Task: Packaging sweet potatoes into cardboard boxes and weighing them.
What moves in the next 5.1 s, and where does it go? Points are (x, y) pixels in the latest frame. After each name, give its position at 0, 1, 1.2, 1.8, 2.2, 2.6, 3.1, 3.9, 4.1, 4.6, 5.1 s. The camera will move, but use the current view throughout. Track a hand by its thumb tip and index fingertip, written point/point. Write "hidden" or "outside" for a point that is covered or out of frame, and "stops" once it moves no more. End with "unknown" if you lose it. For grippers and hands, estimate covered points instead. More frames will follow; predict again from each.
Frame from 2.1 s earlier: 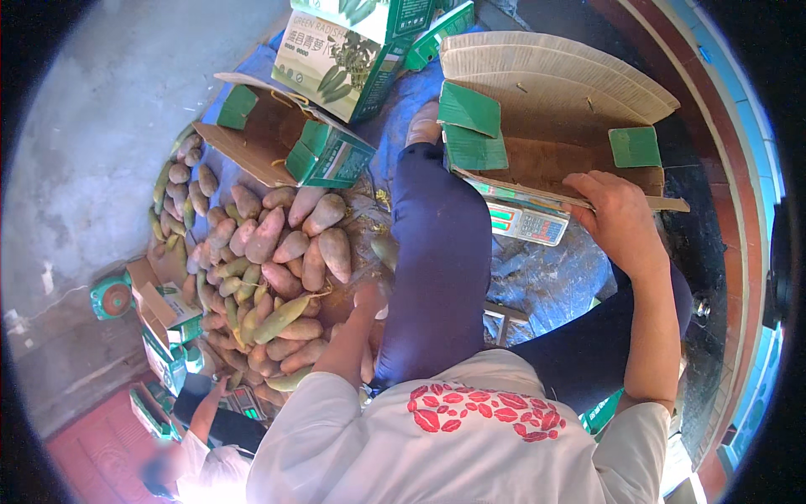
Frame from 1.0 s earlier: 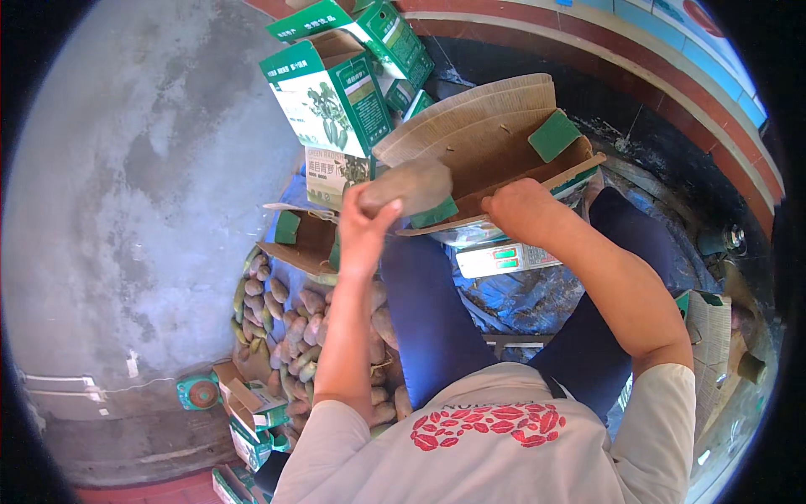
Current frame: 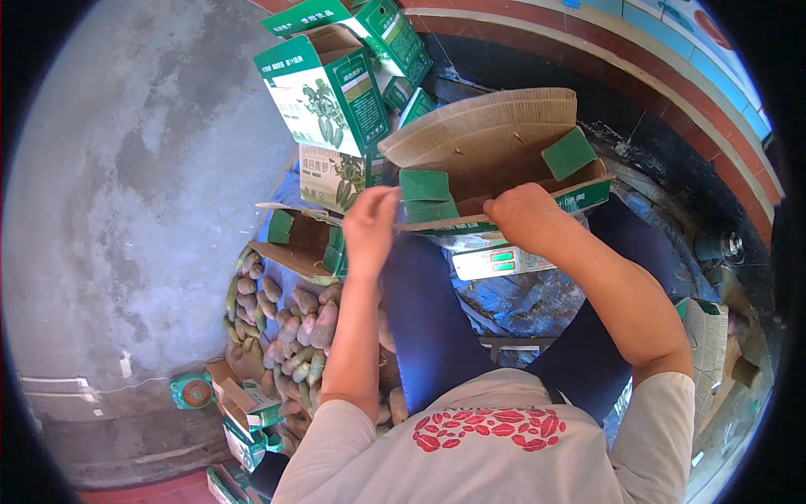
long green vegetable: hidden hidden hidden hidden hidden (360, 294) (343, 208) (537, 189) stops
left hand: (395, 196)/(398, 193) (416, 295)/(415, 289) (422, 301)/(421, 295) (427, 316)/(426, 311) (410, 315)/(408, 310) (359, 292)/(366, 291) (337, 215)/(342, 202) (355, 233)/(358, 230) (356, 287)/(357, 286) (394, 333)/(381, 321) (395, 335)/(374, 323)

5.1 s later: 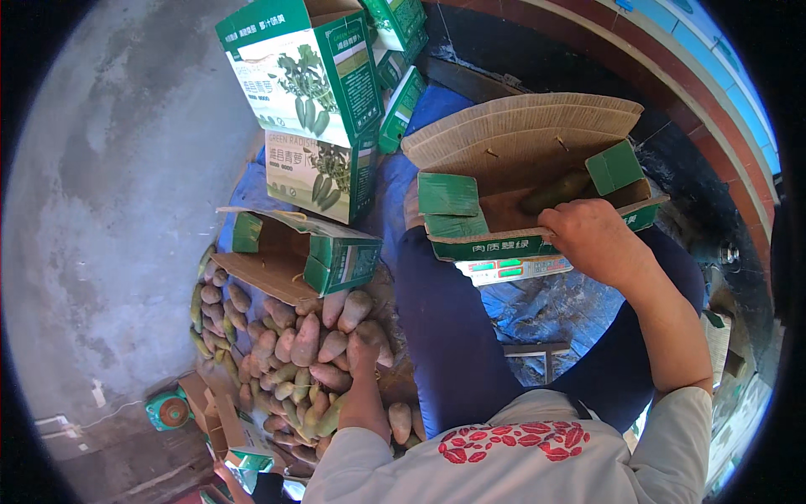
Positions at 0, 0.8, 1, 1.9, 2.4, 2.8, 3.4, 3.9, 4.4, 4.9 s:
large tapered sweet potato: (375, 341) (397, 349) hidden hidden (340, 296) (438, 205) (547, 198) hidden hidden hidden
left hand: (383, 341)/(358, 328) (407, 333)/(378, 326) (421, 338)/(403, 325) (407, 334)/(386, 322) (351, 303)/(306, 291) (438, 230)/(371, 179) (400, 227)/(394, 206) (370, 343)/(368, 337) (409, 374)/(394, 363) (381, 348)/(355, 338)
right hand: (555, 237)/(559, 229) (555, 233)/(560, 228) (554, 235)/(558, 228) (553, 241)/(553, 234) (544, 240)/(539, 232) (538, 242)/(533, 236) (536, 242)/(531, 238) (533, 236)/(533, 230) (533, 241)/(541, 230) (551, 232)/(553, 219)

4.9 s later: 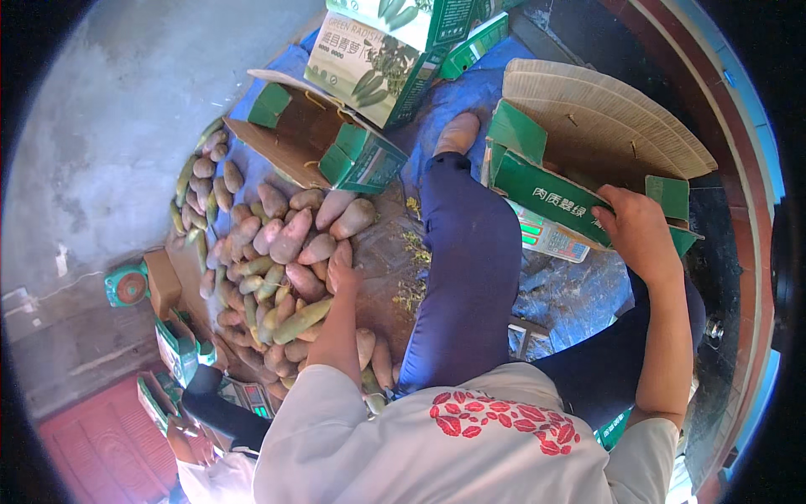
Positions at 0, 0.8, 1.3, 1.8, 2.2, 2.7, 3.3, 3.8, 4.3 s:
open green cardboard box: (592, 170) (591, 162) (596, 167) (602, 164) (605, 164) (603, 160) (605, 168) (607, 163) (609, 159)
plump brown sweet potato: (353, 218) (347, 222) (358, 230) (350, 267) (362, 196) (565, 149) (622, 177) stops
left hand: (363, 268)/(339, 249) (370, 219)/(370, 204) (369, 249)/(362, 218) (379, 256)/(370, 248) (334, 212)/(311, 197) (519, 149)/(473, 81) (549, 160)/(558, 116) (371, 183)/(372, 169) (361, 241)/(357, 240)
right hand: (602, 213)/(607, 202) (604, 216)/(608, 202) (594, 218)/(601, 212) (582, 214)/(591, 206) (583, 217)/(578, 207) (573, 221)/(566, 214) (573, 221)/(565, 215) (579, 214)/(575, 203) (592, 197)/(589, 188)

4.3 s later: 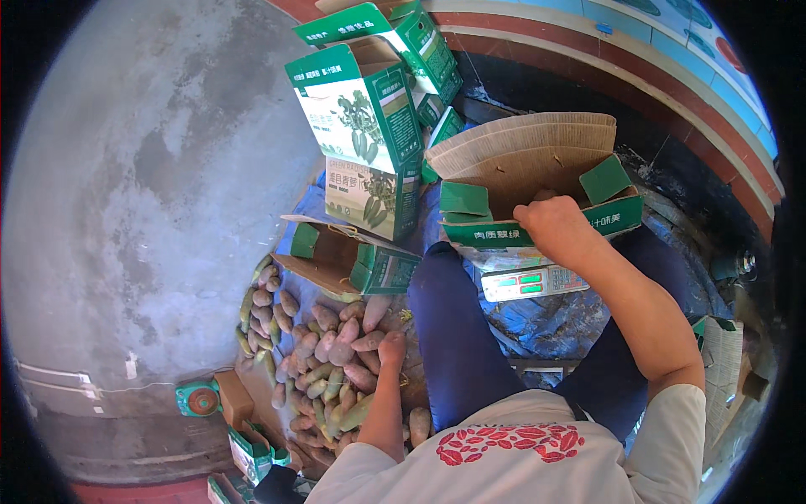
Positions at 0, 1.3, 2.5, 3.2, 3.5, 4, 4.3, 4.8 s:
left hand: (402, 334)/(400, 334) (413, 370)/(413, 370) (423, 361)/(422, 361) (428, 365)/(429, 366) (425, 364)/(425, 364) (430, 363)/(427, 366) (437, 360)/(434, 361) (435, 372)/(434, 372)
right hand: (534, 228)/(530, 222) (522, 211)/(529, 207) (515, 239)/(527, 231) (521, 241)/(529, 232) (519, 242)/(527, 231) (522, 243)/(530, 233) stops

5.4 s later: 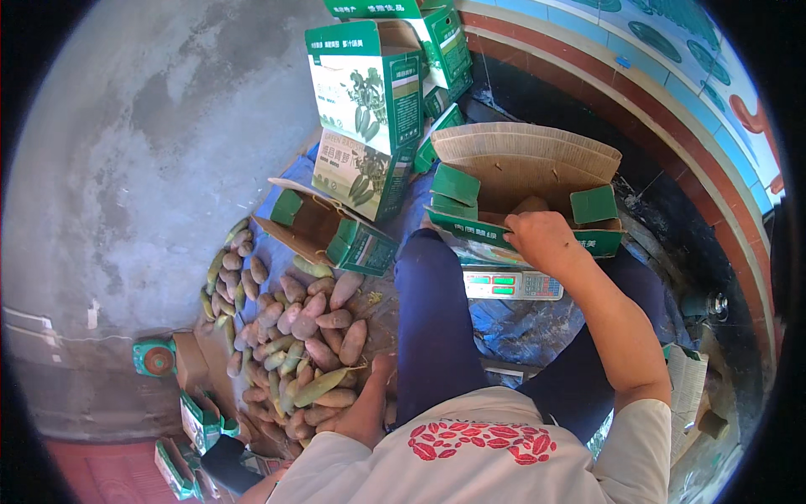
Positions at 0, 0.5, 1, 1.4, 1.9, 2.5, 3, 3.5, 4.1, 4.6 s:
oblong reddish sweet potato: (353, 341) (353, 341) (353, 341) (353, 341) (360, 336) (353, 346) (358, 348) (371, 345) (383, 317) (385, 194)
left hand: (397, 357)/(396, 358) (411, 359)/(406, 361) (422, 348)/(419, 354) (396, 355)/(391, 357) (381, 344)/(367, 333) (378, 346)/(369, 326) (385, 342)/(378, 335) (382, 349)/(373, 346) (385, 319)/(371, 318) (357, 211)/(332, 196)
right hand: (511, 238)/(519, 232) (519, 265)/(525, 213) (576, 406)/(630, 411) (542, 396)/(584, 409) (481, 355)/(484, 339) (469, 350)/(435, 356) (460, 339)/(427, 332) (460, 322)/(447, 303) (537, 192)/(537, 184) (565, 173)/(566, 170)

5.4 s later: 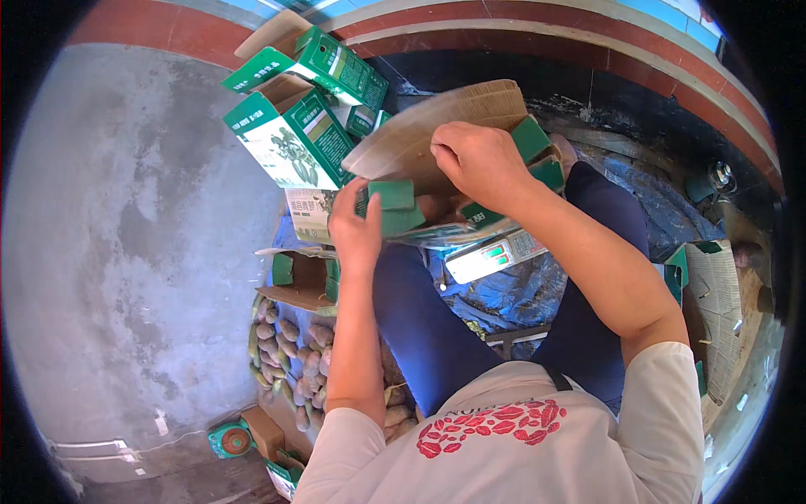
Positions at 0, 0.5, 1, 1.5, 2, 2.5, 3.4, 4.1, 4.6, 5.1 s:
oval tan sweet potato: (426, 415) (426, 415) (426, 415) (426, 415) (426, 415) (425, 394) (343, 224) (442, 198) stops
left hand: (377, 198)/(366, 183) (378, 313)/(372, 310) (442, 404)/(438, 396) (443, 408)/(435, 397) (446, 413)/(434, 399) (440, 396)/(423, 383) (359, 239)/(312, 220) (364, 250)/(349, 234) (406, 360)/(401, 358) (453, 417)/(443, 406)
right hand: (442, 150)/(445, 148) (443, 172)/(447, 171) (440, 190)/(446, 186) (450, 181)/(455, 177) (448, 182)/(452, 177) (448, 179)/(450, 175) (450, 158)/(457, 155) (450, 161)/(457, 159) (450, 168)/(458, 165) (489, 124)/(491, 116)

